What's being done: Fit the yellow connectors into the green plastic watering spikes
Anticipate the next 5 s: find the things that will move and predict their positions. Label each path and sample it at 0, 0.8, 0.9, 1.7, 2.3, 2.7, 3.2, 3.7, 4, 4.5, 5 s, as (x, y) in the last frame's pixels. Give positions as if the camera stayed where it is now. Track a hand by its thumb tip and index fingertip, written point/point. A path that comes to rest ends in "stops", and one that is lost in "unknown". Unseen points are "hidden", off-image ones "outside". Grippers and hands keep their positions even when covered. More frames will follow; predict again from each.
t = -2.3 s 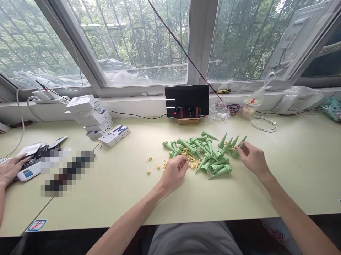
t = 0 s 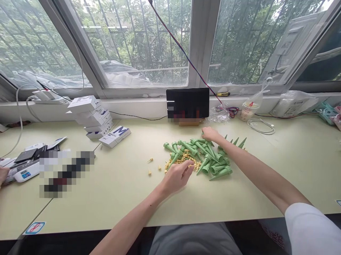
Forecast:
green plastic watering spike: (204, 135) (204, 120) (199, 128) (185, 163) (187, 163) (188, 161) (180, 149) stops
left hand: (192, 167)/(194, 168) (192, 166)/(194, 168) (191, 164)/(192, 166) (185, 153)/(186, 157) (188, 155)/(189, 153) (188, 157)/(183, 147) (184, 154)/(184, 152) (184, 155)/(185, 153) stops
right hand: (204, 136)/(203, 134) (202, 122)/(200, 117) (198, 129)/(197, 121) (190, 162)/(181, 158) (191, 165)/(185, 156) (192, 161)/(184, 155) (190, 161)/(186, 162) (191, 161)/(187, 160) (190, 161)/(188, 162) (189, 163)/(189, 163) (188, 162)/(190, 166)

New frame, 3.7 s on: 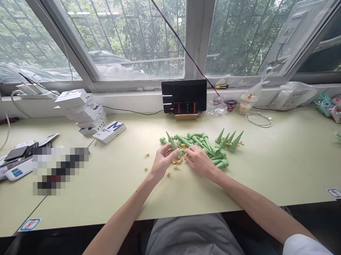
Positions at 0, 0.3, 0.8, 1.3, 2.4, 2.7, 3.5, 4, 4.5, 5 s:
left hand: (180, 150)/(180, 148) (181, 150)/(181, 149) (182, 151)/(181, 150) (181, 150)/(182, 150) (181, 150)/(181, 150) (180, 150)/(181, 150) (183, 150)/(180, 156) (182, 151)/(180, 156) (181, 149)/(180, 157) (177, 145)/(179, 148)

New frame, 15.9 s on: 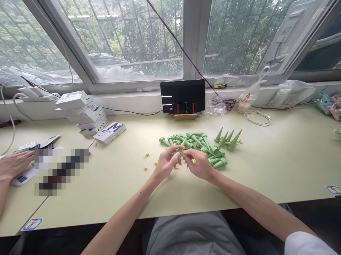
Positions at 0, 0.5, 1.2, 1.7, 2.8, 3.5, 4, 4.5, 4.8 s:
left hand: (181, 153)/(184, 149) (181, 152)/(184, 149) (181, 151)/(185, 148) (181, 151)/(184, 150) (178, 148)/(181, 152) (178, 148)/(179, 157) (180, 152)/(183, 148) (179, 150)/(180, 154) (181, 153)/(182, 149)

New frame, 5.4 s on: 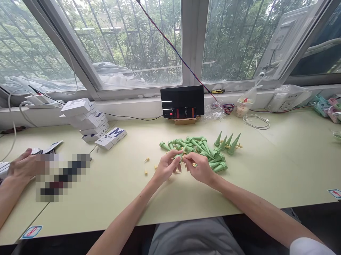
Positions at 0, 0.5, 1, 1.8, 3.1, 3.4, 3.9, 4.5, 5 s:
green plastic watering spike: (180, 157) (180, 156) (180, 156) (182, 152) (179, 153) (178, 154) (178, 155) (184, 173) (184, 173)
left hand: (181, 156)/(184, 154) (181, 157)/(184, 154) (183, 158)/(185, 153) (183, 157)/(184, 148) (184, 157)/(185, 153) (185, 159)/(185, 157) (183, 158)/(180, 159) (186, 167)/(188, 159) (186, 167)/(187, 165)
right hand: (185, 159)/(185, 163) (185, 159)/(185, 163) (186, 159)/(186, 163) (186, 157)/(185, 158) (185, 157)/(184, 159) (185, 159)/(185, 161) (195, 147)/(192, 151) (193, 149)/(192, 155) (192, 149)/(192, 157)

